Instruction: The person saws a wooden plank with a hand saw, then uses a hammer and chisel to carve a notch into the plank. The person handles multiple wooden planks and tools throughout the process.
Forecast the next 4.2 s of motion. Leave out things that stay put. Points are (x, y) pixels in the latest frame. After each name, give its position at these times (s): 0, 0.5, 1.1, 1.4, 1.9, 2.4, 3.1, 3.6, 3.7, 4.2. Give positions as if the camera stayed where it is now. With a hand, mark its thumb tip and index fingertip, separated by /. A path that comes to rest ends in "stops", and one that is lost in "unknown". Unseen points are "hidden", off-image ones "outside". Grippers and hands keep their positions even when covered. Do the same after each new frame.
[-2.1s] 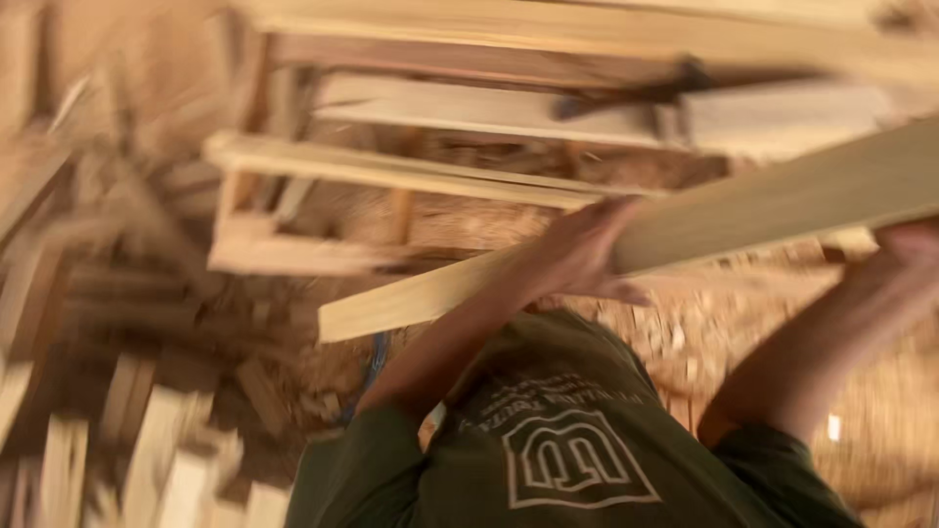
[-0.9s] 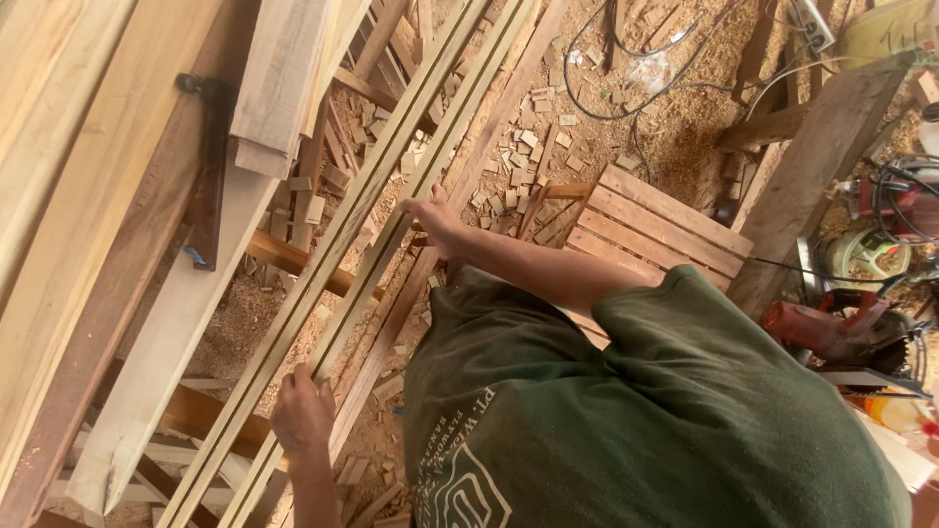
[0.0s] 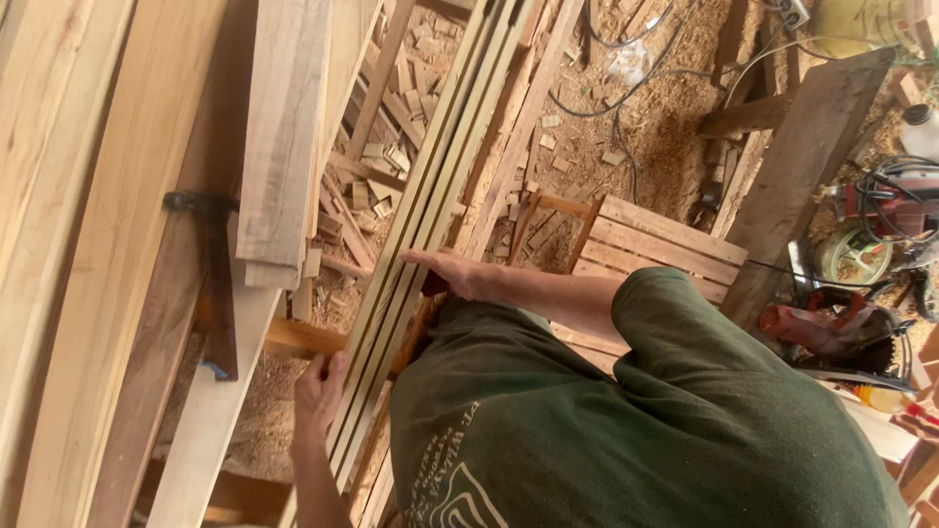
long grooved pale plank with grey grain: (415, 264) (404, 270) (423, 287) (427, 288) (433, 289) (406, 282) (320, 291) (342, 284) (329, 287) (304, 296)
long grooved yellowish plank: (392, 261) (381, 251) (403, 258) (450, 248) (414, 269) (399, 257) (371, 243) hidden hidden hidden
left hand: (341, 352)/(321, 352) (378, 437)/(322, 408) (383, 418)/(342, 417) (414, 429)/(378, 418) (388, 461)/(356, 443) (385, 412)/(347, 398) (311, 369)/(279, 353) (349, 374)/(306, 348) (335, 375)/(300, 348) (330, 375)/(263, 356)
right hand: (397, 252)/(398, 263) (409, 345)/(354, 304) (360, 350)/(370, 307) (413, 365)/(404, 337) (432, 347)/(408, 304) (433, 282)/(371, 247) (375, 219)/(330, 195) (397, 205)/(349, 186) (381, 216)/(334, 199) (320, 201)/(320, 167)

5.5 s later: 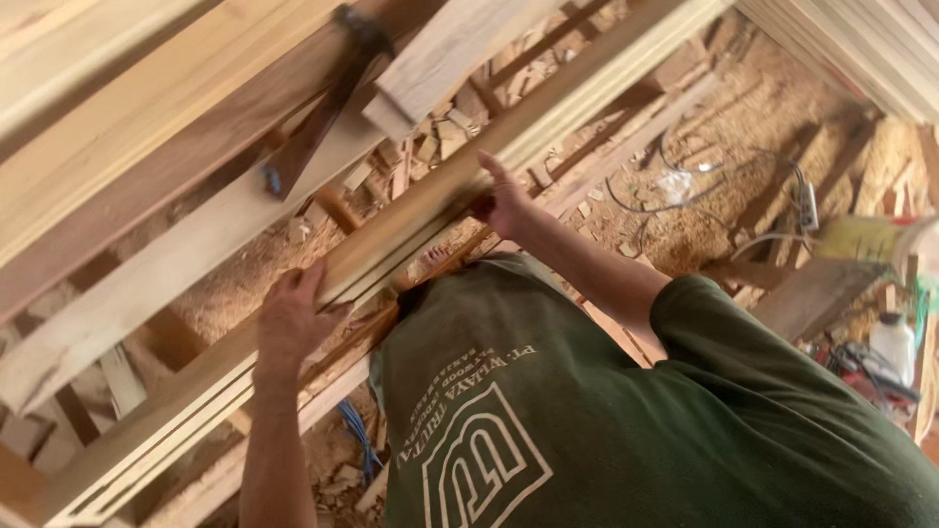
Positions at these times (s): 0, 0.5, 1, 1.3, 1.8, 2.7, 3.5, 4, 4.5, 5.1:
long grooved pale plank with grey grain: (423, 242) (399, 227) (423, 240) (417, 240) (451, 266) (410, 220) (311, 208) (348, 185) (413, 226) (413, 226)
long grooved yellowish plank: (403, 220) (384, 206) stops
chisel with black handle: hidden hidden hidden hidden hidden hidden outside outside (590, 452) (479, 224)
left hand: (350, 311)/(319, 259) (355, 294)/(302, 245) (381, 321)/(349, 287) (363, 317)/(331, 272) (387, 334)/(353, 296) (400, 290)/(339, 272) outside outside outside (483, 332)/(447, 326)
right hand: (476, 145)/(463, 178) (479, 136)/(453, 159) (482, 211)/(480, 201) (482, 230)/(460, 159) (518, 235)/(482, 187) (503, 207)/(474, 152) (337, 248)/(305, 215) (353, 248)/(312, 222) (432, 406)/(407, 407) (480, 229)/(477, 219)

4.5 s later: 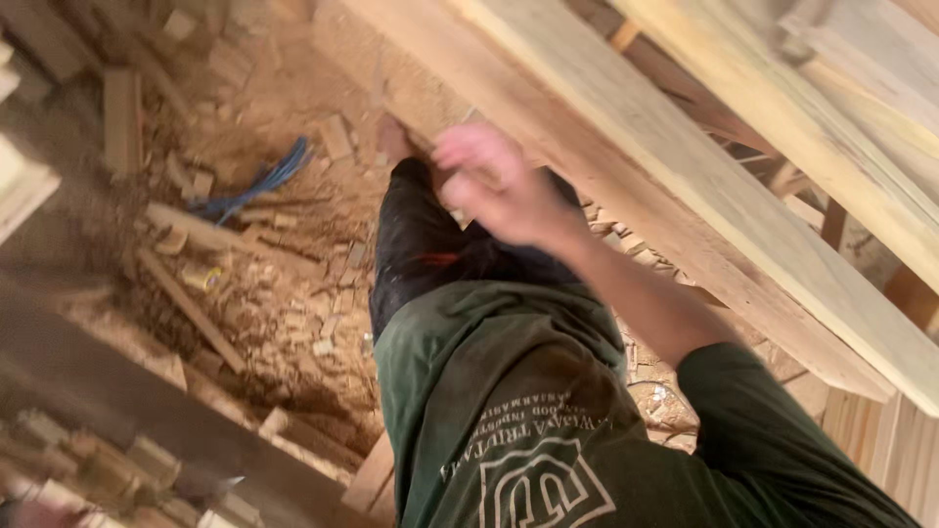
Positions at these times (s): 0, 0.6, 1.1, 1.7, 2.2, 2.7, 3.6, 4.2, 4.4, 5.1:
claw hammer with wooden handle: outside outside outside outside outside (421, 161) (364, 174) (352, 116) (396, 80) (429, 21)
chisel with black handle: (405, 456) (726, 178) (749, 226) (736, 231) (898, 127) outside (688, 27) outside outside outside
short pinkish board with tenons: (873, 51) (873, 51) (873, 51) (873, 51) (888, 110) (911, 109) (760, 86) stops
left hand: (75, 421)/outside (634, 199)/(657, 134) outside outside (476, 14)/(451, 18) (426, 209)/(412, 219) (399, 213)/(395, 219) (375, 123)/(372, 128) (422, 46)/(421, 48) outside
right hand: (458, 189)/(447, 157) (686, 199)/(690, 195) (708, 208)/(733, 202) (688, 214)/(705, 213) (830, 150)/(915, 78) (838, 180)/(904, 99) outside/(625, 2) outside/(531, 8) outside/(543, 28) (568, 12)/(527, 42)

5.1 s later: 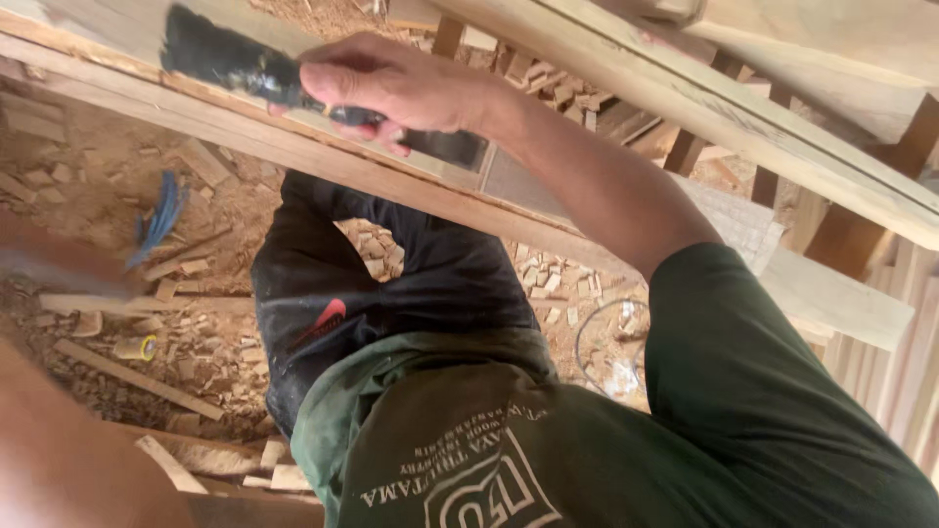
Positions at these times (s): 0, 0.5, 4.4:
claw hammer with wooden handle: (51, 261) (35, 350) hidden
chisel with black handle: (323, 95) (339, 126) (596, 133)
left hand: (130, 127)/(119, 127) (123, 191)/(109, 190) (494, 251)/(467, 239)
right hand: (315, 81)/(292, 111) (324, 111)/(296, 134) (544, 127)/(550, 136)

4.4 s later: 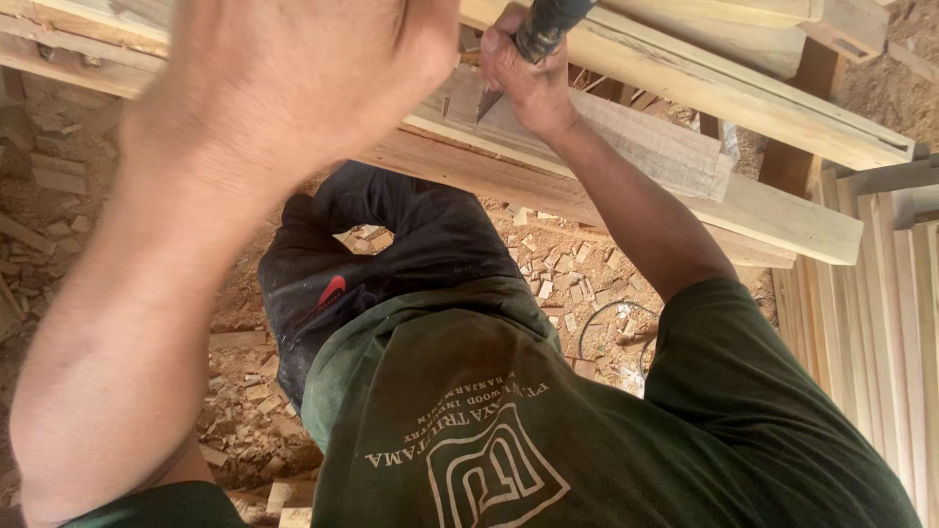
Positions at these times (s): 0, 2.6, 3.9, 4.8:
claw hammer with wooden handle: hidden (245, 107) (242, 136) (294, 137)
chisel with black handle: (531, 44) (437, 72) (432, 58) (537, 55)
left hand: outside/(420, 0) (287, 126)/(270, 139) (281, 169)/(269, 164) (335, 156)/(313, 158)
right hand: (490, 42)/(498, 58) (369, 39)/(380, 65) (445, 5)/(423, 67) (499, 80)/(507, 87)

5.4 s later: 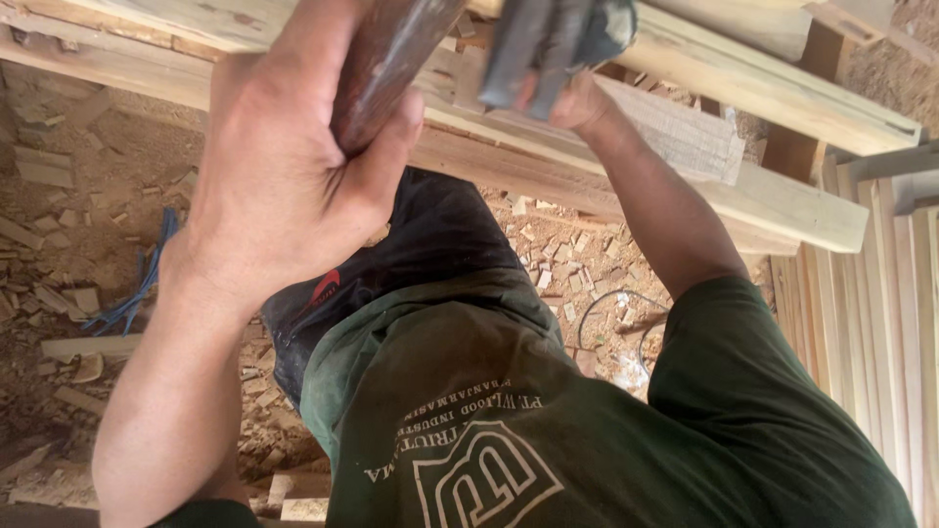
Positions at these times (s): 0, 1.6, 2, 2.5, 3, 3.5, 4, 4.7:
claw hammer with wooden handle: (403, 51) (482, 83) (491, 113) (404, 161) (325, 198) (313, 205) (314, 235) (213, 201)
chisel with black handle: (594, 41) (579, 19) (581, 49) (502, 132) (376, 129) (360, 130) (386, 161) outside
short pinkish board with tenons: (624, 120) (624, 120) (624, 120) (624, 120) (592, 109) (595, 90) (605, 81) (605, 81)
left hand: (397, 100)/(395, 15) (473, 109)/(470, 88) (479, 134)/(470, 126) (447, 195)/(425, 189) (386, 220)/(341, 214) (374, 220)/(333, 209) (384, 263)/(344, 243) (241, 238)/(268, 226)
right hand: (518, 59)/(516, 72) (584, 20)/(591, 1) (573, 30)/(598, 27) (464, 134)/(464, 146) (571, 138)/(590, 72) (559, 116)/(590, 70) (475, 113)/(499, 38) (357, 30)/(367, 29)

